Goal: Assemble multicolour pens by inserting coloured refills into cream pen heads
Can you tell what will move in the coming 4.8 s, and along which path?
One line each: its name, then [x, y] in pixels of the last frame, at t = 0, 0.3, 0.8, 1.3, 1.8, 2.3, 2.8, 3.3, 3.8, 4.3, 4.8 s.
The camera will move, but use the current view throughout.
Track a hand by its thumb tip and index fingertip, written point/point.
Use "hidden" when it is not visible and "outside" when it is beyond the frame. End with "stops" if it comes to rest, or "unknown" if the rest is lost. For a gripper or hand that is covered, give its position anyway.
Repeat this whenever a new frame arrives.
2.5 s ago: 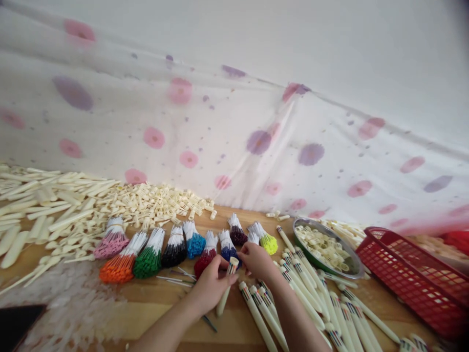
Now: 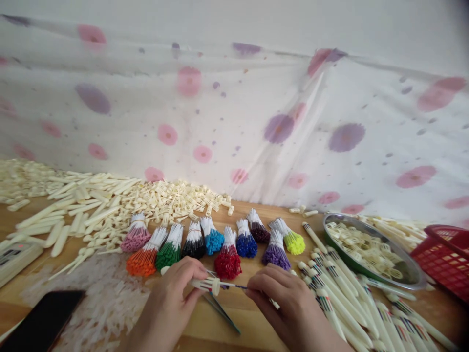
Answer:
cream multicolour pen barrel: [199, 284] [201, 285] [206, 292] [198, 283] [187, 267] [189, 268] [191, 271] [200, 277] [203, 284] [208, 291] [208, 289]
teal tweezers: [223, 312] [223, 312] [223, 312] [223, 312] [241, 270] [230, 285] [227, 289] [233, 294] [232, 302] [248, 310] [253, 313]
blue-violet tipped refill: [229, 286] [229, 288] [225, 295] [213, 286] [204, 267] [207, 270] [208, 273] [215, 281] hidden hidden hidden
left hand: [194, 284]/[204, 284] [195, 287]/[207, 286] [200, 290]/[211, 293] [194, 282]/[199, 282] [183, 267]/[189, 267] [183, 269]/[191, 271] [185, 270]/[192, 272] [196, 277]/[205, 274] [192, 280]/[207, 285] [202, 287]/[204, 291] [205, 285]/[203, 287]
right hand: [249, 288]/[248, 300] [246, 291]/[246, 303] [230, 285]/[229, 297] [221, 319]/[226, 302] [239, 275]/[235, 278] [226, 290]/[234, 306] [223, 292]/[237, 308] [232, 293]/[247, 314] [236, 304]/[242, 330] [236, 306]/[245, 325] [234, 305]/[245, 322]

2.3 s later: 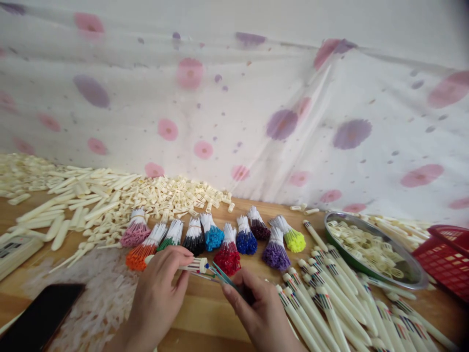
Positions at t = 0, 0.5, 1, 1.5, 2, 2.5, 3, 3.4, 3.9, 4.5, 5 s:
cream multicolour pen barrel: [188, 264] [190, 267] [199, 273] [202, 280] [206, 287] [207, 285] [203, 280] [184, 260] [186, 262] [191, 267] [192, 269]
teal tweezers: [229, 282] [227, 285] [232, 290] [232, 299] [249, 308] [253, 311] [245, 299] [244, 285] [239, 313] stops
blue-violet tipped refill: [206, 266] [207, 269] [214, 278] hidden hidden hidden hidden hidden hidden hidden hidden
left hand: [182, 264]/[190, 267] [183, 265]/[191, 268] [194, 273]/[204, 270] [191, 276]/[206, 281] [200, 283]/[203, 287] [204, 281]/[202, 282] [203, 278]/[198, 279] [194, 261]/[183, 260] [192, 262]/[182, 261] [190, 266]/[190, 266] [180, 268]/[189, 269]
right hand: [225, 286]/[233, 302] [222, 288]/[236, 305] [231, 290]/[246, 310] [234, 301]/[240, 326] [235, 302]/[243, 321] [232, 301]/[243, 319] [226, 304]/[237, 312] [241, 290]/[245, 300] [239, 277]/[245, 280] [245, 237]/[248, 240] [262, 273]/[265, 294]

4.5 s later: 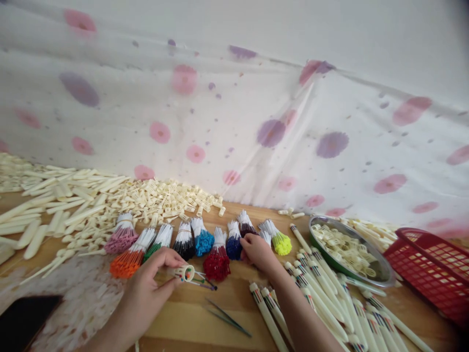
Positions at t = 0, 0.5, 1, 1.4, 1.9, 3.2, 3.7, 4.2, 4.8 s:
cream multicolour pen barrel: [180, 273] [181, 275] [183, 277] [188, 282] [192, 287] [196, 291] [191, 285] [186, 278] [190, 281]
teal tweezers: [230, 320] [230, 320] [230, 320] [230, 320] [230, 320] hidden hidden [228, 288] [225, 294]
purple-tipped refill: hidden [232, 269] [216, 293] [214, 292] [213, 295] [212, 297] [202, 288] [198, 278] [202, 282]
left hand: [179, 272]/[178, 272] [169, 275]/[178, 275] [170, 275]/[178, 277] [177, 280]/[186, 283] [181, 281]/[191, 286] [188, 287]/[197, 293] [181, 284]/[189, 285] [181, 278]/[184, 278] [184, 280]/[188, 283]
right hand: [235, 241]/[237, 245] [249, 277]/[252, 298] [237, 301]/[248, 321] [233, 298]/[246, 313] [229, 298]/[237, 314] [217, 280]/[215, 310] [221, 313]/[219, 303] [223, 291]/[219, 282] [217, 294]/[214, 297]

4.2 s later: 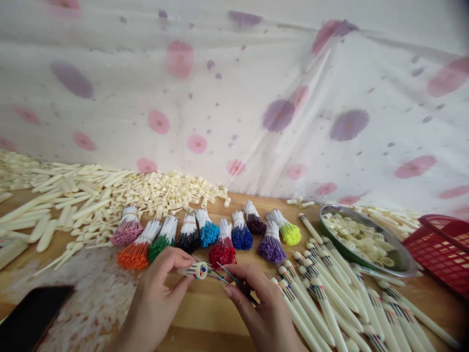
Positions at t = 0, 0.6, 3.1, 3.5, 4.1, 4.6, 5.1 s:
cream multicolour pen barrel: [191, 270] [194, 273] [197, 275] [197, 277] [192, 272] [182, 263] [182, 263]
teal tweezers: [234, 281] [231, 287] [236, 299] stops
purple-tipped refill: [204, 270] [207, 274] hidden hidden [230, 279] [214, 252] [210, 258]
left hand: [186, 269]/[189, 270] [189, 272]/[192, 275] [201, 275]/[196, 273] [203, 278]/[197, 273] [190, 273]/[191, 272] [178, 264]/[181, 262] [176, 263]/[181, 262]
right hand: [229, 283]/[225, 273] [223, 286]/[220, 289] unknown

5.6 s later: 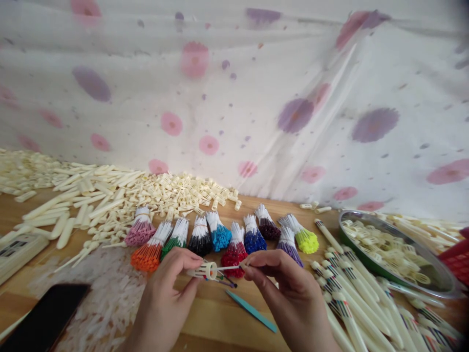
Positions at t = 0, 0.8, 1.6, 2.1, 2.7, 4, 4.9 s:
cream multicolour pen barrel: [199, 271] [204, 275] [208, 281] [209, 283] [208, 283] [200, 272] [178, 256]
purple-tipped refill: [227, 268] [222, 275] [216, 282] [218, 285] [217, 285] hidden hidden
left hand: [193, 270]/[199, 271] [195, 276]/[204, 275] [206, 280]/[205, 282] [206, 281]/[209, 284] [203, 282]/[208, 283] [192, 269]/[199, 272] [182, 257]/[177, 254]
right hand: [250, 267]/[248, 269] [230, 275]/[228, 279] [235, 281]/[224, 279] [226, 285]/[219, 285] [228, 284]/[215, 295] [224, 276]/[216, 271] outside

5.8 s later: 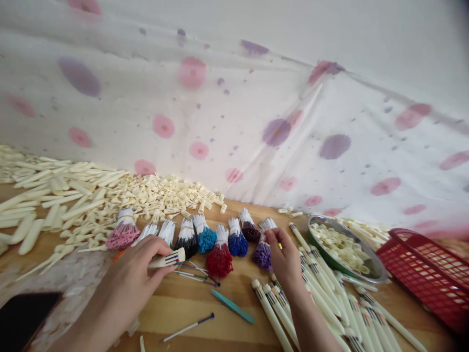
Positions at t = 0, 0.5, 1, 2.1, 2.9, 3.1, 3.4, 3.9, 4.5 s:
cream multicolour pen barrel: [166, 260] [186, 272] [186, 272] [185, 270] [192, 282] [192, 284] [197, 290] [194, 286] [192, 285]
dark brown-tipped refill: hidden hidden hidden [233, 274] [223, 291] [221, 290] [223, 293] stops
left hand: [171, 261]/[169, 260] [192, 272]/[187, 269] [190, 274]/[187, 272] [178, 267]/[187, 269] [180, 279]/[194, 287] [181, 281]/[197, 288] [183, 289]/[200, 294] [180, 286]/[199, 284] [179, 284]/[200, 261]
right hand: [268, 230]/[265, 239] [240, 258]/[236, 256] [251, 227]/[253, 225] [256, 281]/[273, 305] [237, 289]/[259, 308] [232, 291]/[252, 309] [227, 288]/[241, 307] [240, 284]/[259, 304] [234, 286]/[253, 305]

